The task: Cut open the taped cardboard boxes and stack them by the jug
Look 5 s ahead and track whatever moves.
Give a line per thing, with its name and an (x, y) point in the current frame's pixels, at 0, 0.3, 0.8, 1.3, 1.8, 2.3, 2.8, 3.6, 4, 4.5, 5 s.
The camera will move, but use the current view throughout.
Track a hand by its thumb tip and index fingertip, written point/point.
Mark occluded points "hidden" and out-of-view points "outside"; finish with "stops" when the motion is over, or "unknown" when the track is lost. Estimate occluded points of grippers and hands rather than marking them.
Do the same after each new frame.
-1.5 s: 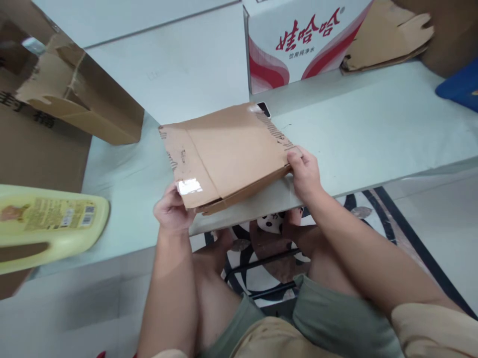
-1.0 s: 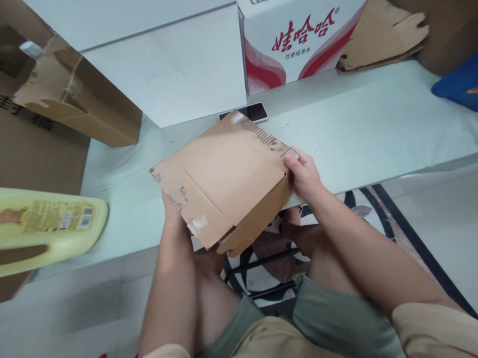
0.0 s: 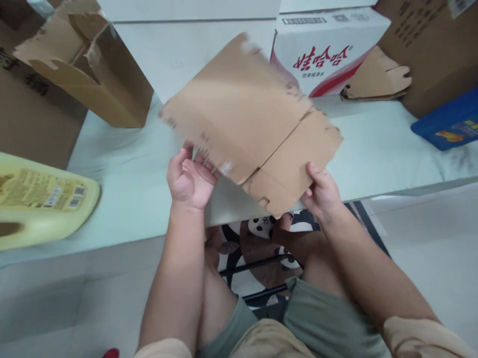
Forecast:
small brown cardboard box: (250, 124) (448, 101) (397, 54) (380, 77) stops
small brown cardboard box: (93, 72) (93, 72) (93, 72) (93, 72) (93, 72) (93, 72) (118, 110) (257, 185) (265, 185) (244, 145) (256, 157)
left hand: (186, 148)/(195, 142) (194, 154)/(207, 147) (195, 151)/(210, 149) (169, 157)/(181, 152) (136, 177)/(143, 165) (70, 191)/(88, 176) (38, 212)/(41, 217) (191, 148)/(213, 144) (222, 142)/(223, 142) (206, 149)/(225, 170) (221, 161)/(218, 169)
right hand: (307, 163)/(301, 170) (448, 147)/(449, 166) (411, 87)/(408, 89) (331, 155)/(329, 155) (244, 180)/(244, 174) (125, 124)/(103, 98) (129, 122)/(123, 99) (298, 202)/(291, 183) (325, 191)/(313, 153) (282, 212)/(275, 172) (285, 206)/(277, 178)

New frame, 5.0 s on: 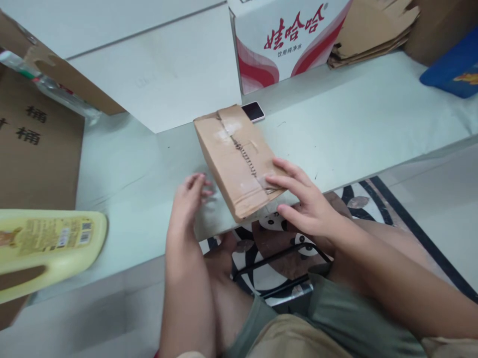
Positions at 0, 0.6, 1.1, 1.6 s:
small brown cardboard box: (238, 161) (226, 192) (227, 190) (230, 181)
white utility knife: (282, 167) (280, 166) (311, 167) hidden
left hand: (207, 172)/(207, 178) (188, 172)/(178, 162) (187, 168)/(181, 162) (192, 166)/(182, 159)
right hand: (276, 208)/(262, 181) (285, 183)/(282, 166) (312, 180)/(309, 177) unknown

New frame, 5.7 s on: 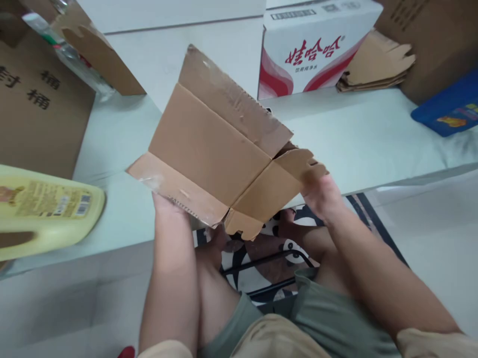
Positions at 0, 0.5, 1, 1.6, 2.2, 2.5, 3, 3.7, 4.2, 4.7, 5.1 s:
small brown cardboard box: (224, 154) (349, 111) (449, 18) (372, 61) stops
small brown cardboard box: (105, 58) (105, 58) (105, 58) (105, 58) (105, 58) (113, 64) (157, 179) (266, 167) (265, 166) (272, 176) (281, 188)
right hand: (317, 176)/(292, 167) (370, 164)/(371, 176) (444, 67)/(432, 71) (325, 116)/(320, 119) (99, 94)/(100, 93) (96, 67)/(105, 72) (185, 180)/(187, 192) (309, 183)/(350, 146) (320, 180)/(309, 168) (336, 188)/(332, 164) (351, 192)/(336, 166)

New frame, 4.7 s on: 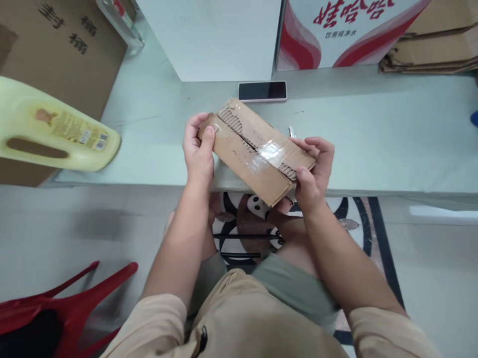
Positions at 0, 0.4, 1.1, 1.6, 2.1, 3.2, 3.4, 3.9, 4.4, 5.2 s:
small brown cardboard box: (255, 152) (262, 166) (270, 163) (269, 161) (269, 162) (234, 130) (253, 132) (266, 144) (263, 145) (254, 145)
white utility knife: (292, 133) (292, 133) (292, 133) (292, 133) (292, 133) (292, 133) (292, 133) (292, 133) (292, 133) (294, 149)
left hand: (210, 131)/(205, 118) (218, 154)/(208, 138) (246, 144)/(249, 135) (251, 148)/(238, 122) (251, 152)/(243, 130) (180, 137)/(190, 139) (207, 149)/(228, 162) (230, 164)/(229, 168) (249, 137)/(247, 128) (236, 135)/(232, 136)
right hand: (297, 170)/(304, 145) (313, 178)/(312, 149) (312, 172)/(302, 159) (318, 170)/(308, 149) (317, 169)/(305, 152) (288, 172)/(263, 165) (301, 182)/(290, 140) (297, 179)/(289, 163) (306, 170)/(291, 157) (308, 157)/(303, 142)

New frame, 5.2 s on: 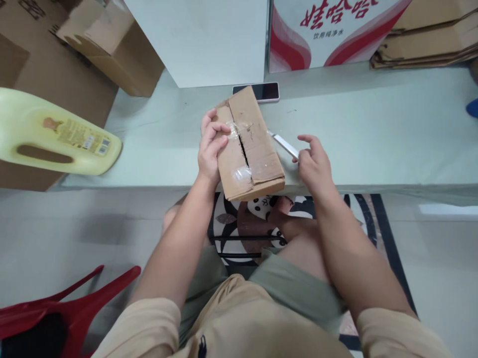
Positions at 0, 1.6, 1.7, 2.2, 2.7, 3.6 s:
small brown cardboard box: (248, 144) (258, 145) (258, 145) (258, 145) (258, 146) (238, 137)
white utility knife: (288, 147) (341, 204) (341, 204) (324, 209) (321, 175) (318, 143)
left hand: (226, 135)/(225, 136) (256, 187)/(262, 178) (256, 187)/(261, 178) (255, 185)/(262, 177) (255, 184)/(260, 174) (217, 174)/(211, 150)
right hand: (301, 154)/(296, 139) (327, 200)/(314, 197) (327, 202)/(314, 200) (313, 204)/(299, 207) unknown

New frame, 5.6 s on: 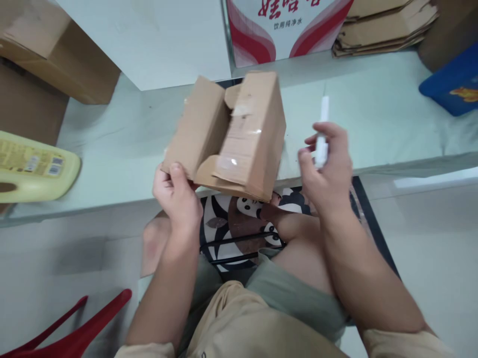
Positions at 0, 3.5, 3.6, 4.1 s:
white utility knife: (323, 134) (268, 149) stops

